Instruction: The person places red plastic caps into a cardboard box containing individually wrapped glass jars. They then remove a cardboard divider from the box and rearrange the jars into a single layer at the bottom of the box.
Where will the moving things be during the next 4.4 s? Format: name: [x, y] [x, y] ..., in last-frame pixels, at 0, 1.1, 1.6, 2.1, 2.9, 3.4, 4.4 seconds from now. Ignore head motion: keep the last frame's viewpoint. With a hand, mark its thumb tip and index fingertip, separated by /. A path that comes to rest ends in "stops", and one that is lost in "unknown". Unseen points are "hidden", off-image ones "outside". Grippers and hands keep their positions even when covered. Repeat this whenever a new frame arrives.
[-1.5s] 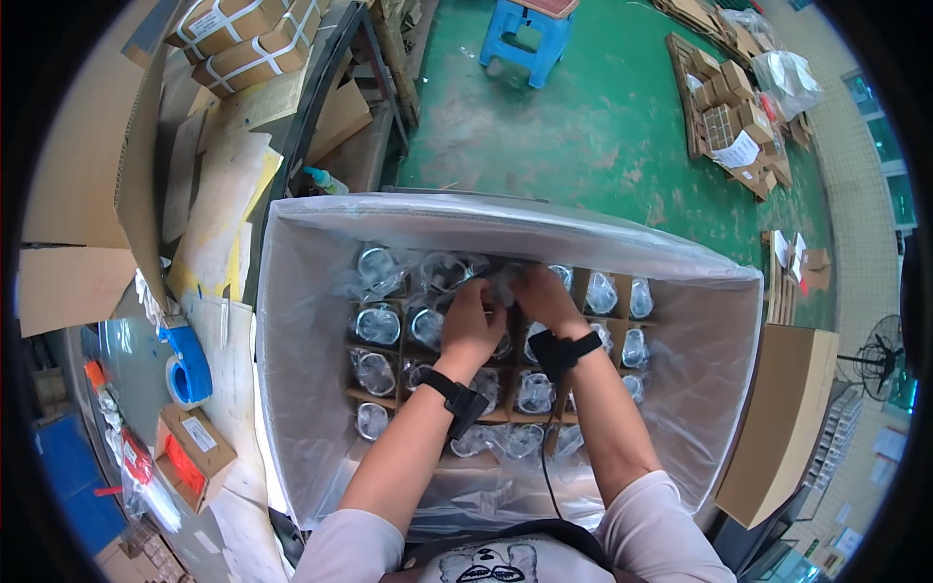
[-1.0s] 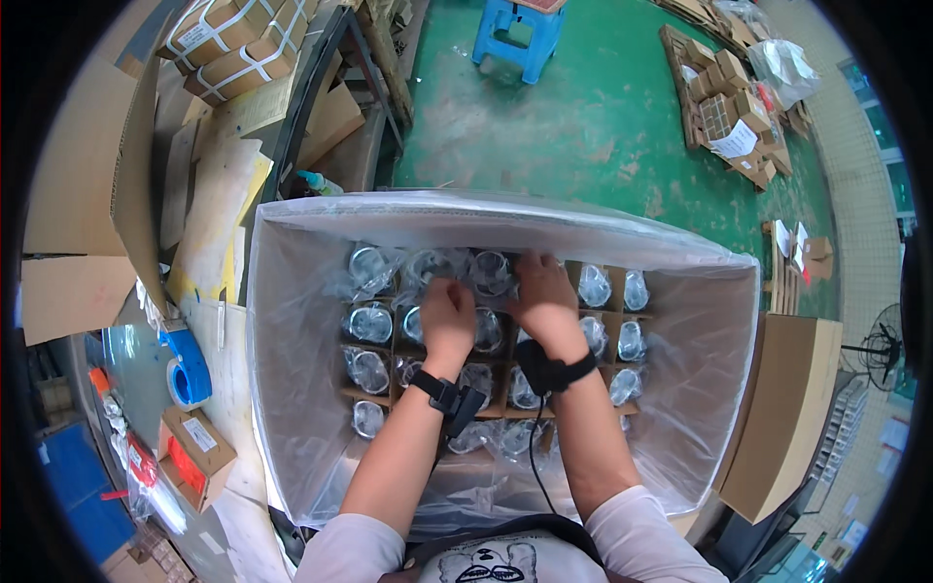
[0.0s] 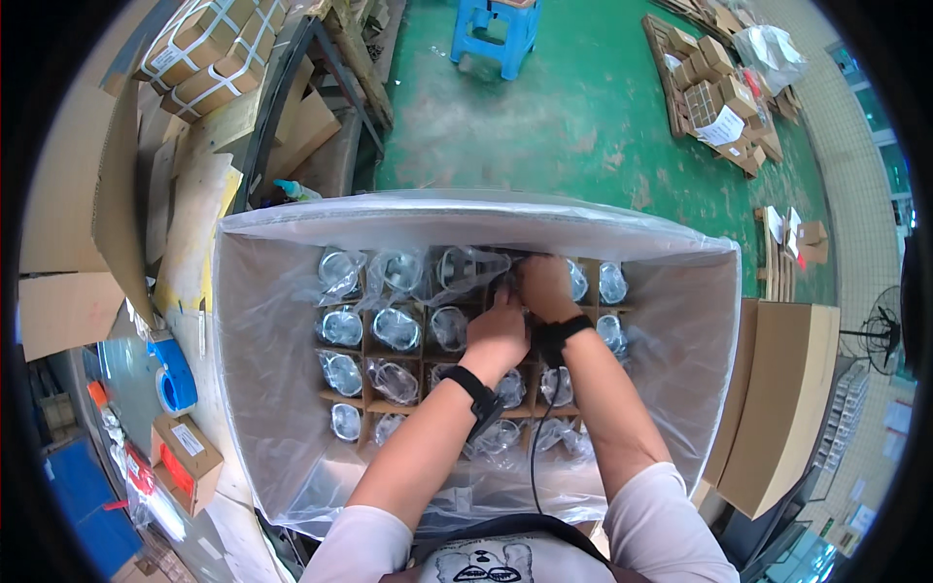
left hand: [522, 325]/[513, 295] [503, 292]/[500, 284] [529, 336]/[525, 329] [568, 340]/[566, 300] [580, 305]/[562, 291] [557, 294]/[549, 281] [603, 308]/[595, 286]
right hand: [520, 277]/[523, 277] [568, 266]/[567, 259] [549, 249]/[550, 245] [575, 274]/[571, 276] [578, 286]/[587, 279] [602, 280]/[599, 276] [617, 300]/[619, 288]

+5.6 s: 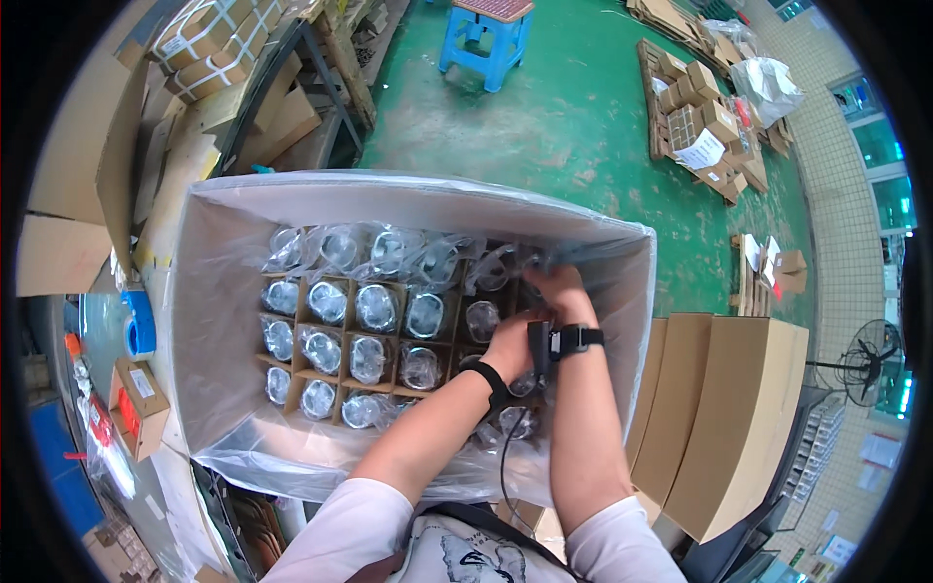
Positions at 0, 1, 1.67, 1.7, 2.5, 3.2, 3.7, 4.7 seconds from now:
left hand: [550, 335]/[551, 323] [381, 322]/[379, 306] [361, 294]/[352, 280] [367, 294]/[355, 277] [428, 370]/[422, 336] [415, 336]/[408, 321] [456, 391]/[454, 381] [470, 362]/[468, 357]
right hand: [533, 272]/[546, 273] [401, 320]/[403, 316] [409, 320]/[420, 312] [407, 318]/[417, 312] [434, 319]/[439, 320] [446, 315]/[463, 298] [503, 326]/[501, 320] [498, 325]/[487, 317]

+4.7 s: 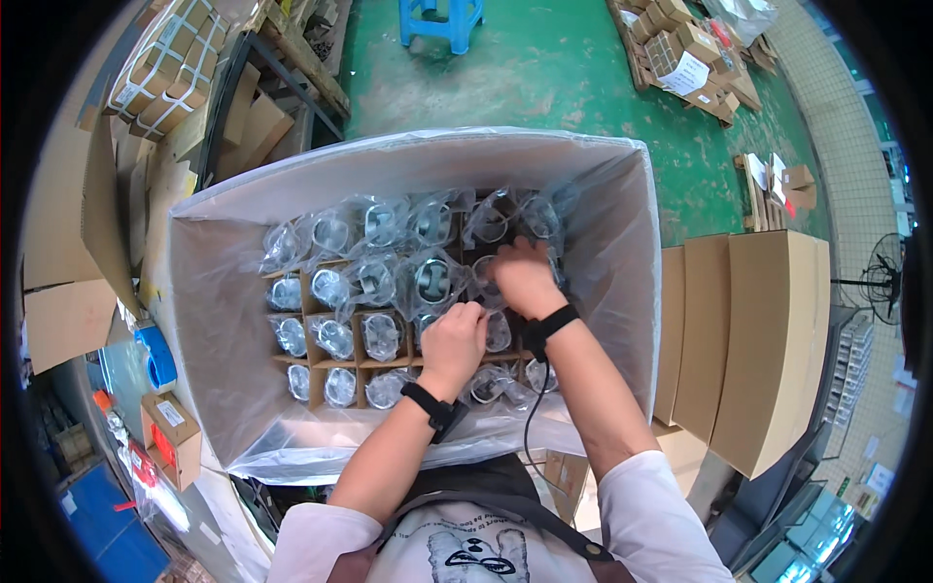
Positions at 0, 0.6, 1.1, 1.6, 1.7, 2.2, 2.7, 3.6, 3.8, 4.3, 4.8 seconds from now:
left hand: [485, 319]/[482, 314] [514, 320]/[489, 270] [537, 296]/[531, 280] [515, 281]/[514, 271] [512, 283]/[516, 270] [519, 311]/[517, 303] [359, 470]/[358, 442] [183, 456]/[168, 445] [178, 480]/[165, 471] [147, 443]/[144, 423] [151, 442]/[146, 424]
right hand: [508, 276]/[495, 270] [554, 275]/[552, 274] [566, 286]/[569, 281] [539, 295]/[533, 282] [548, 292]/[547, 282] [548, 304]/[544, 294] [543, 265]/[541, 269] [179, 412]/[175, 407] [165, 421]/[157, 414] [152, 449]/[148, 431] [150, 409]/[150, 414]

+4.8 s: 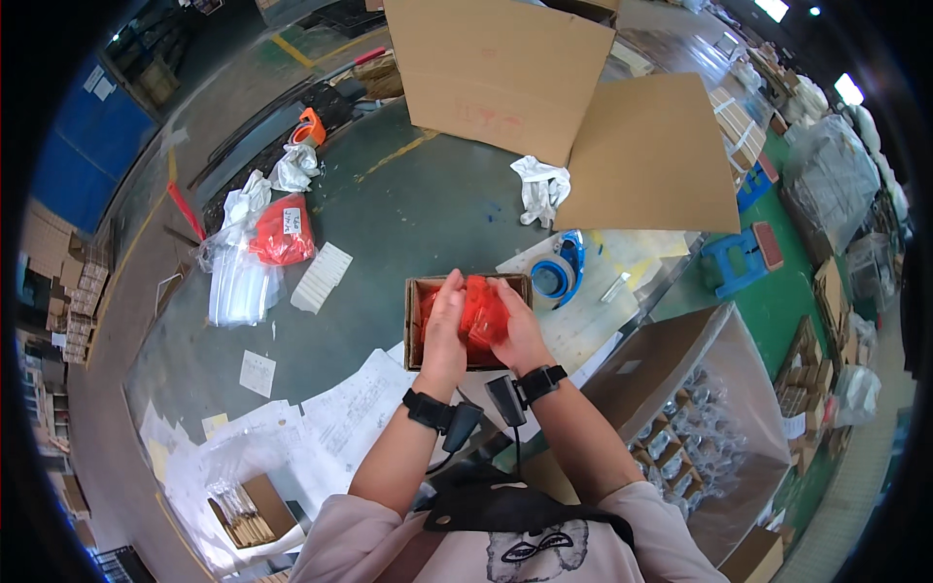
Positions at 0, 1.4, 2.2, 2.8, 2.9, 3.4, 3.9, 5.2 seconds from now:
stack of red plastic packets: [480, 312] [728, 465] [701, 444] [702, 455] [703, 454] [698, 454] [687, 453] [700, 448]
small red packet: hidden [760, 471] [709, 476] stops
small red packet: hidden hidden hidden hidden hidden [684, 468] [694, 441] [694, 441]
small red packet: hidden hidden hidden hidden hidden hidden [688, 447] [690, 418]
left hand: [459, 298]/[460, 272] [725, 446]/[728, 435] [701, 429]/[702, 427] [702, 445]/[700, 439] [704, 449]/[702, 438] [699, 452]/[696, 442] [690, 451]/[689, 443] [701, 455]/[698, 441]
right hand: [502, 283]/[484, 279] [764, 483]/[768, 475] [652, 490]/[652, 485] [720, 477]/[723, 467] [731, 479]/[735, 470] [700, 472]/[696, 471] [707, 449]/[701, 449] [743, 463]/[744, 465]

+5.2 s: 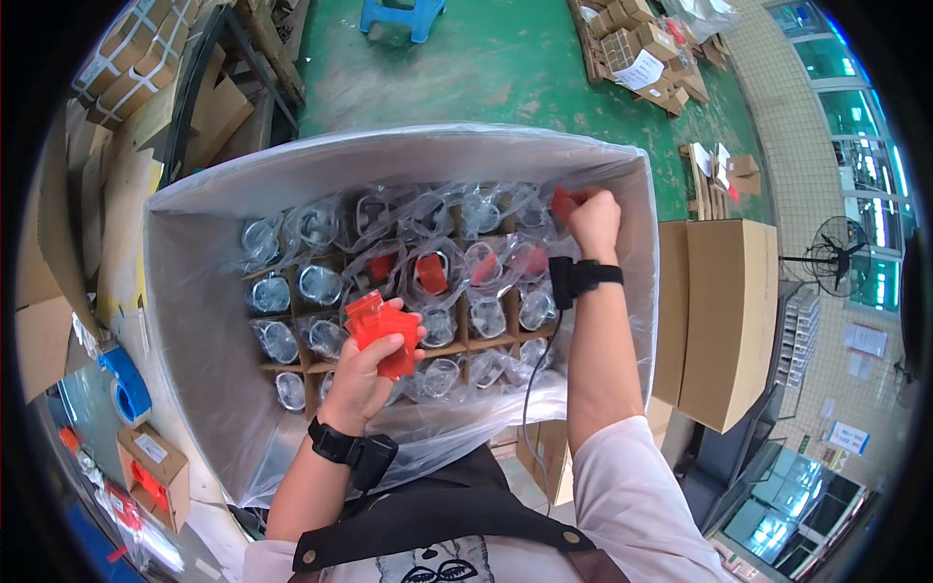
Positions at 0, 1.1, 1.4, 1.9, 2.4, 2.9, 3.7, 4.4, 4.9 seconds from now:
stack of red plastic packets: [386, 332] [396, 304] [398, 301] [350, 305] [330, 311] [291, 325] [273, 342] [286, 377] [287, 376]
small red packet: [564, 204] hidden hidden hidden [515, 207] stops
small red packet: hidden hidden hidden hidden [394, 290] [369, 217] stops
small red packet: hidden hidden hidden hidden hidden [343, 310] [312, 228] stops
small red packet: hidden hidden hidden hidden hidden hidden [287, 316] [255, 245] [269, 242]
left hand: [400, 337]/[396, 302] [401, 301]/[405, 277] [416, 306]/[410, 279] [371, 302]/[360, 278] [343, 306]/[336, 283] [306, 321]/[300, 299] [290, 341]/[290, 320] [280, 369]/[296, 356] [282, 371]/[299, 358]
right hand: [566, 201]/[575, 200] [505, 227]/[512, 223] [501, 216]/[508, 200] [462, 211]/[449, 204] [374, 303]/[376, 290] [320, 308]/[328, 290] [286, 345]/[295, 324] [260, 255]/[258, 253] [276, 260]/[280, 251]

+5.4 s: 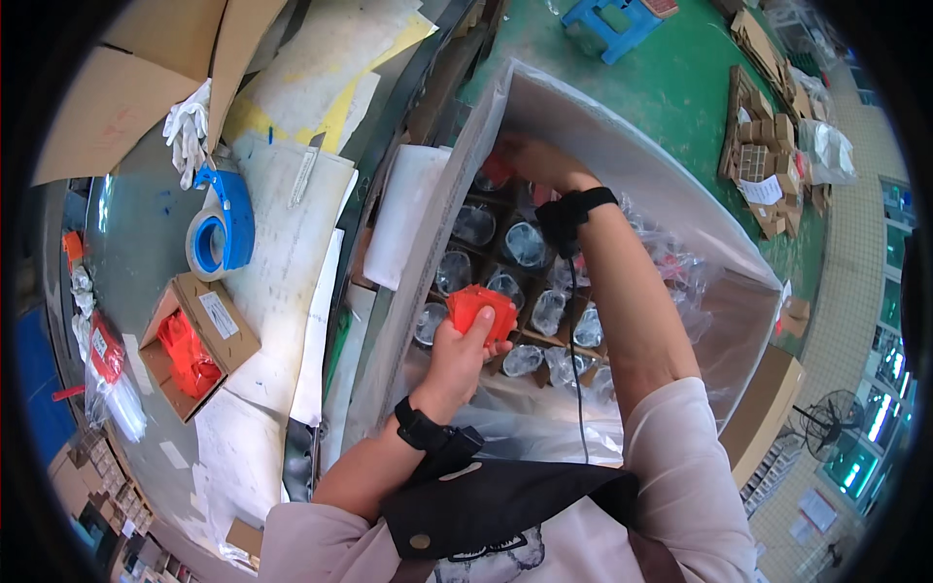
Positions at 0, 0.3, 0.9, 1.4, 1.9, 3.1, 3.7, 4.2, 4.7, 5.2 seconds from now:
stack of red plastic packets: [483, 313] [484, 312] [514, 348] [564, 400] [572, 409] [533, 404] [184, 312] [186, 361] stops
small red packet: [499, 163] [511, 141] [493, 175] [493, 175] [493, 175] [493, 175] [493, 175] [493, 175] [493, 175] hidden
jar wrapped in clear plastic: [569, 369] [569, 369] [569, 369] [569, 369] [569, 369] [569, 369] [569, 369] [572, 363] [601, 462] [177, 460]
left hand: [487, 305]/[500, 301] [491, 305]/[503, 301] [536, 353]/[537, 343] [585, 411]/[582, 404] [596, 425]/[591, 409] [541, 418]/[543, 405] [189, 339]/[164, 322] [572, 387]/[577, 378] [590, 459]/[623, 431] [189, 464]/[181, 460]
right hand: [503, 154]/[492, 157] [517, 154]/[511, 151] [608, 349]/[609, 333] [643, 417]/[642, 408] [602, 440]/[604, 427] [558, 367]/[560, 369] [627, 387]/[629, 382] [576, 383]/[584, 359] [611, 479]/[611, 477] [628, 347]/[632, 333]

